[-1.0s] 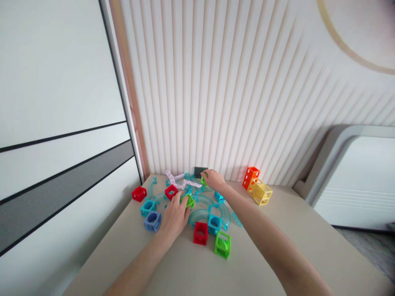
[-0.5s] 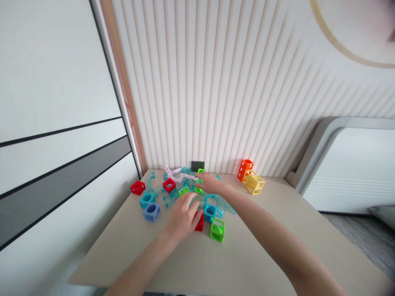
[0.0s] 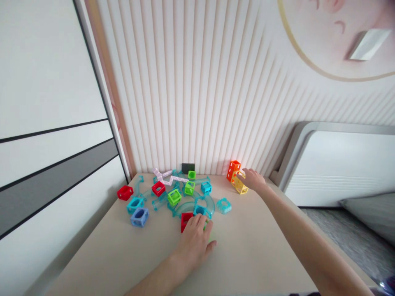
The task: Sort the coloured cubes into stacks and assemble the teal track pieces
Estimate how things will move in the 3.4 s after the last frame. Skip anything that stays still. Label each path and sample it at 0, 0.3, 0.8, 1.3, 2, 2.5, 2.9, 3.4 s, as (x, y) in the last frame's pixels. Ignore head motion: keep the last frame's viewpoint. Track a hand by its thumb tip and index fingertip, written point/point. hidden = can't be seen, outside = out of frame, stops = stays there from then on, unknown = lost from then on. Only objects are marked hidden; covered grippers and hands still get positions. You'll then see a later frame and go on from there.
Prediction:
green cube: (206, 224) (206, 228) (206, 235) (206, 243) (165, 220) (166, 217) (159, 222) (159, 222)
orange cube: (235, 165) (235, 165) (237, 166) (232, 167) (231, 167) (231, 167) (231, 167) (225, 176)
orange cube: (233, 171) (233, 171) (233, 172) (230, 174) (229, 174) (229, 174) (229, 173) (220, 186)
orange cube: (230, 177) (230, 177) (229, 178) (227, 179) (227, 180) (227, 180) (227, 180) (215, 196)
yellow cube: (244, 182) (242, 180) (241, 180) (238, 182) (243, 184) (243, 184) (243, 189) (243, 195)
yellow cube: (236, 184) (234, 183) (233, 184) (231, 185) (234, 185) (234, 185) (233, 187) (228, 202)
yellow cube: (238, 177) (237, 176) (237, 176) (234, 177) (236, 178) (236, 178) (234, 184) (232, 192)
yellow cube: (241, 189) (240, 189) (240, 190) (237, 191) (240, 192) (240, 192) (239, 193) (237, 208)
left hand: (214, 240)/(212, 226) (205, 232)/(207, 226) (205, 237)/(208, 231) (202, 242)/(205, 238) (160, 219)/(165, 214) (165, 223)/(172, 214) (183, 223)/(190, 221) (206, 213)/(202, 192)
right hand: (237, 175)/(240, 172) (238, 181)/(241, 178) (242, 179)/(240, 175) (238, 184)/(238, 176) (222, 208)/(219, 197) (180, 185)/(180, 169) (228, 175)/(234, 165) (234, 197)/(230, 189)

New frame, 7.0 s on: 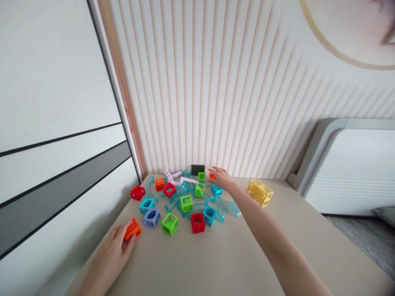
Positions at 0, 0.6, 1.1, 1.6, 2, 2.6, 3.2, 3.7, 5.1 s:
periwinkle blue cube: (152, 218) (152, 218) (152, 218) (152, 218) (152, 218) (152, 218) (152, 218) (152, 218) (160, 209)
orange cube: (132, 230) (129, 231) (129, 231) (129, 231) (129, 231) (129, 231) (129, 231) hidden (149, 220)
yellow cube: (267, 193) (245, 183) (199, 204) (226, 182) (229, 181) (231, 184) stops
yellow cube: (253, 192) (236, 197) (183, 237) (184, 228) (184, 233) (171, 237) (171, 237) (171, 237) (174, 236)
yellow cube: (256, 184) (234, 186) (178, 217) (176, 212) (178, 214) (195, 232) (161, 197) (179, 169) (181, 175)
yellow cube: (262, 201) (244, 197) (198, 231) (196, 240) (195, 246) (192, 258) (207, 193) (208, 196) (208, 196)
left hand: (132, 235)/(132, 223) (178, 239)/(176, 216) (187, 225)/(183, 216) (184, 214)/(182, 211) (185, 221)/(185, 215) (196, 243)/(192, 225) (169, 195)/(165, 181) (183, 170)/(180, 169) (164, 238)/(156, 213)
right hand: (212, 178)/(210, 170) (239, 183)/(242, 181) (197, 205)/(198, 200) (223, 181)/(227, 179) (227, 178)/(232, 179) (231, 177)/(235, 179) (204, 198)/(206, 188) (208, 198)/(208, 189) (212, 212)/(213, 200)

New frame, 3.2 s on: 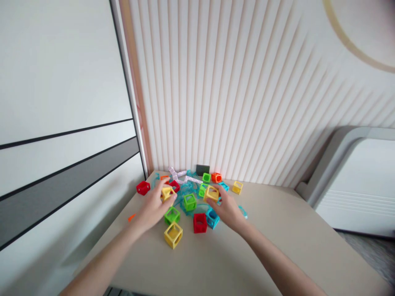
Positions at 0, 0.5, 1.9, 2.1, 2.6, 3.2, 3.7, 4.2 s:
green cube: (172, 215) (172, 215) (172, 215) (173, 208) stops
red cube: (143, 188) (143, 188) (143, 188) (143, 188) (143, 188) (150, 183) stops
teal cube: (153, 201) (153, 201) (153, 201) (158, 193) stops
periwinkle blue cube: (156, 214) (156, 214) (164, 205) (164, 201) stops
orange cube: (132, 218) hidden (153, 215) (155, 210) stops
yellow cube: (173, 235) (173, 235) (176, 233) (175, 224) stops
yellow cube: (167, 193) (185, 168) (186, 174) stops
translucent teal square track piece: (243, 212) (243, 212) (243, 212) (243, 212) (243, 212) (243, 212) (231, 198) (231, 199)
left hand: (174, 192)/(171, 178) (188, 169)/(185, 168) (166, 234)/(160, 208) (167, 225)/(161, 202) (154, 205)/(149, 190) (150, 181)/(149, 179) (222, 262)/(223, 259) (219, 256)/(210, 259)
right hand: (208, 199)/(210, 189) (212, 200)/(212, 190) (215, 214)/(217, 201) (216, 212)/(217, 200) (220, 209)/(220, 198) (239, 205)/(242, 200) (234, 202)/(229, 204) (225, 219)/(220, 222)

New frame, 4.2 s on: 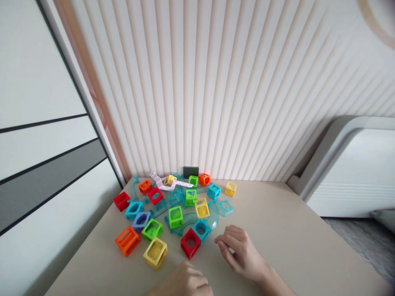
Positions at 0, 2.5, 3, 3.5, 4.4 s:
left hand: (215, 294)/outside (203, 267)/(214, 247) outside/(231, 295) outside outside

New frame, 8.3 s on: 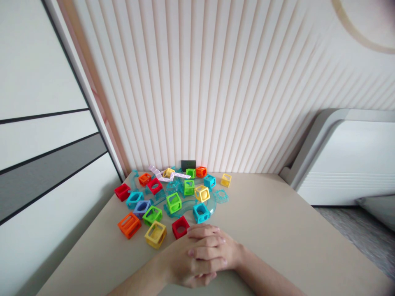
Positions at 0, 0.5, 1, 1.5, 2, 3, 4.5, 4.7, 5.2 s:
yellow cube: (226, 180) (226, 180) (226, 180) (226, 180) (226, 180) (226, 180) (226, 181) (228, 179) (220, 188)
yellow cube: (156, 235) (156, 235) (156, 235) (156, 236) (156, 237) (158, 245) (178, 207) (180, 209) (182, 212)
left hand: (213, 272)/(229, 265) (213, 271)/(229, 264) (212, 264)/(225, 257) (154, 245)/(152, 227) (155, 244)/(153, 226) (149, 255)/(164, 227) (180, 206)/(175, 190) (182, 208)/(178, 196) (187, 210)/(182, 206)

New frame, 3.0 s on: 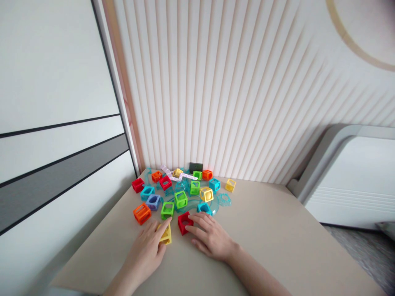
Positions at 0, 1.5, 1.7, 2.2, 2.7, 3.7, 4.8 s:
yellow cube: (230, 186) (230, 186) (232, 184) (223, 190) (208, 205) (199, 213) (193, 213)
yellow cube: (165, 234) (184, 202) (186, 204) (187, 206) (189, 210) (185, 209) (184, 224)
left hand: (157, 240)/(171, 218) (186, 202)/(183, 188) (187, 204)/(185, 192) (192, 205)/(188, 201) (195, 206)/(190, 203) (194, 207)/(193, 204) (195, 210)/(195, 201)
right hand: (193, 241)/(186, 228) (230, 186)/(230, 180) (234, 183)/(233, 181) (227, 191)/(226, 186) (212, 211)/(208, 203) (200, 225)/(203, 208) (199, 222)/(196, 209)

